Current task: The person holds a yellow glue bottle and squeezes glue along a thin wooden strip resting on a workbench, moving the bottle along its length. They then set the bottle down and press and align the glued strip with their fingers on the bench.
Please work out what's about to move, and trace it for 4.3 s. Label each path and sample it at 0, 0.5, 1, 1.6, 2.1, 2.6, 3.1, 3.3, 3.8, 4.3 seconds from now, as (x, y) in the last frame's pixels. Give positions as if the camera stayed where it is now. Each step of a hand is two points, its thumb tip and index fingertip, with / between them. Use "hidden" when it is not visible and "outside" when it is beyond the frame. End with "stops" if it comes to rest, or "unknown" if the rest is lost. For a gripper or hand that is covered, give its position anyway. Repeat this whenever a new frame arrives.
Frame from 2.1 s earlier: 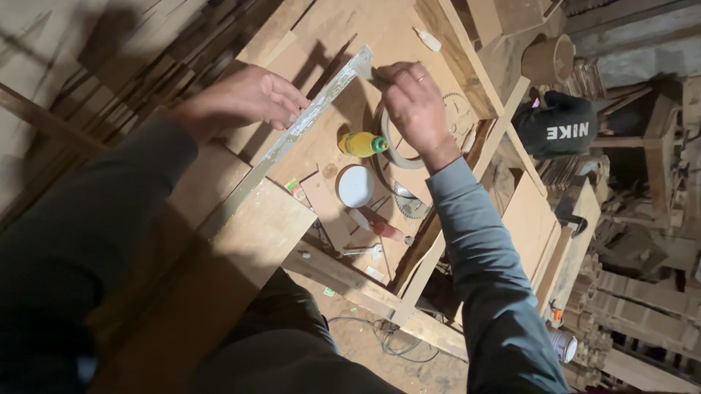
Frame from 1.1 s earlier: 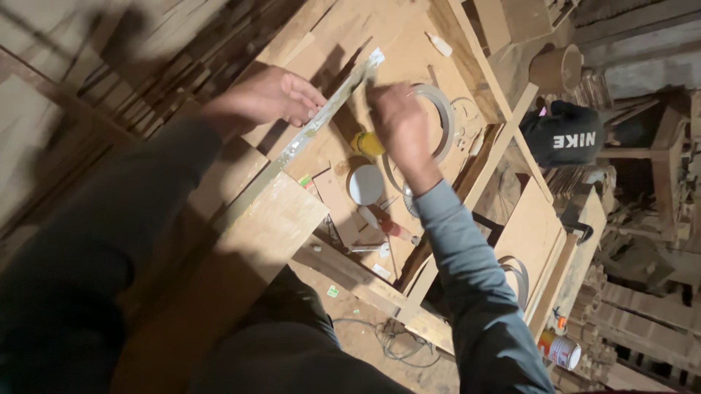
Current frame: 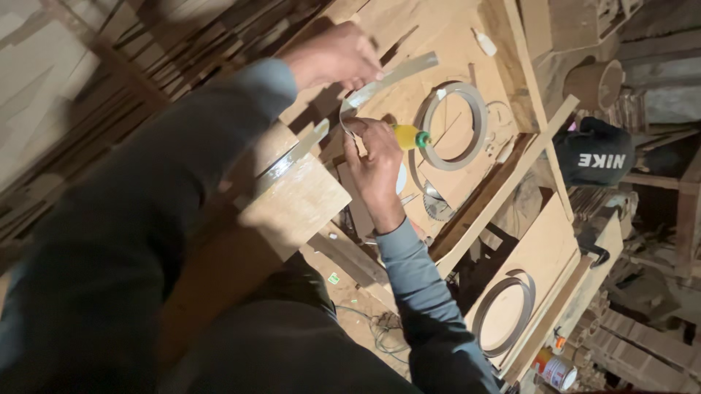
long glue-coated edge banding strip: (279, 169) (291, 161) (290, 164) (292, 168) (298, 157) (291, 163) (295, 165) (294, 170) (293, 175) (288, 176)
short flat glue spreader strip: (347, 126) (376, 103) (345, 122) (304, 158) (349, 127) (390, 99) (375, 97) (339, 128) (320, 150) (304, 160)
left hand: (379, 76)/(376, 75) (382, 74)/(379, 76) (381, 72)/(379, 75) (414, 67)/(404, 67) (413, 79)/(401, 79) (402, 72)/(390, 74) (407, 70)/(396, 74) (404, 70)/(395, 73) (399, 71)/(393, 70) (399, 71)/(389, 71)
right hand: (343, 137)/(346, 128) (381, 118)/(385, 112) (361, 146)/(359, 136) (304, 183)/(305, 174) (241, 253)/(232, 237) (389, 101)/(390, 98) (377, 115)/(377, 107) (342, 142)/(342, 133) (324, 170)/(332, 166) (318, 189)/(318, 176)

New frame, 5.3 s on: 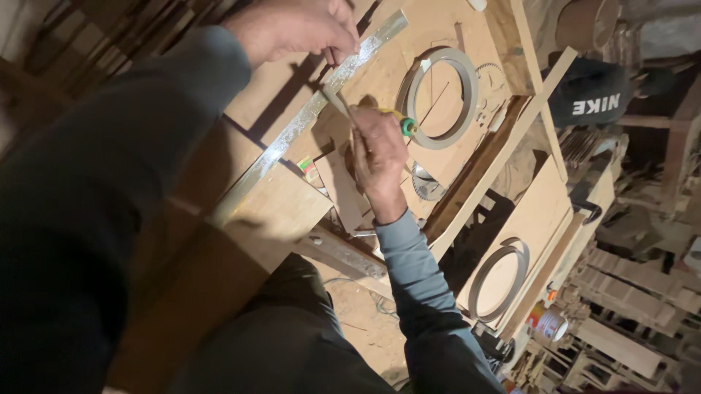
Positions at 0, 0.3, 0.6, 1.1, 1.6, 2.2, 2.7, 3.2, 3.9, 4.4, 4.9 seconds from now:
long glue-coated edge banding strip: (266, 160) (262, 164) (260, 169) (265, 166) (257, 171) (260, 175) (254, 182) (237, 189) (172, 263) (183, 220) (204, 190)
short flat glue spreader strip: (341, 107) (360, 93) (328, 119) (350, 94) (335, 96) (311, 120) (265, 168) (231, 209) (135, 296) (217, 228) (312, 149)
left hand: (353, 51)/(353, 51) (354, 54)/(353, 53) (356, 55)/(355, 56) (355, 53)/(359, 50) (368, 41)/(366, 46) (395, 34)/(382, 42) (417, 20)/(406, 21) (370, 62)/(363, 50) outside outside (71, 393)/(74, 381)
right hand: (356, 122)/(355, 110) (370, 113)/(374, 104) (338, 147)/(332, 127) (364, 124)/(355, 95) (341, 127)/(335, 99) (319, 155)/(321, 138) (258, 197)/(265, 194) (231, 228)/(236, 221) (159, 320)/(155, 306) (143, 340)/(128, 328) (327, 165)/(307, 154)

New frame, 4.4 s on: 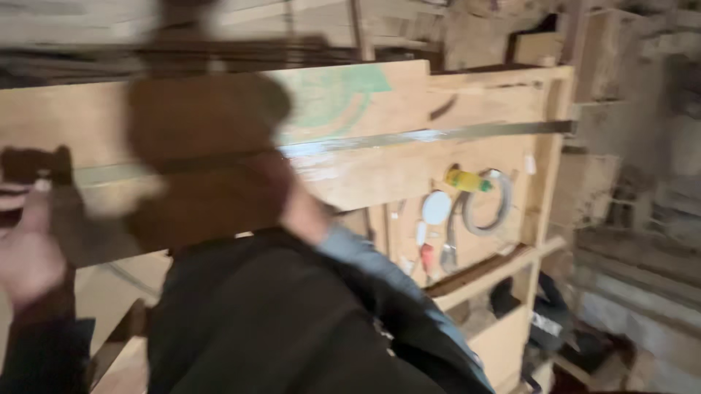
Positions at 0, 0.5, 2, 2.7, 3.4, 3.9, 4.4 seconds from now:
long glue-coated edge banding strip: (307, 148) (325, 144) (344, 142) (336, 145) (334, 145) (343, 143) (368, 139)
short flat glue spreader strip: (371, 148) (453, 146) (479, 151) (450, 151) (435, 142) (439, 150) (474, 140)
left hand: (68, 205)/(66, 202) (129, 192)/(129, 190) (165, 128)/(162, 125) (187, 124)/(180, 121) (181, 127)/(175, 125) (245, 163)/(248, 149) (301, 185)/(306, 177)
right hand: (260, 180)/(259, 165) (449, 163)/(453, 145) (474, 149)/(481, 142) (438, 175)/(448, 153) (433, 169)/(439, 139) (451, 162)/(449, 152) (468, 159)/(465, 160)

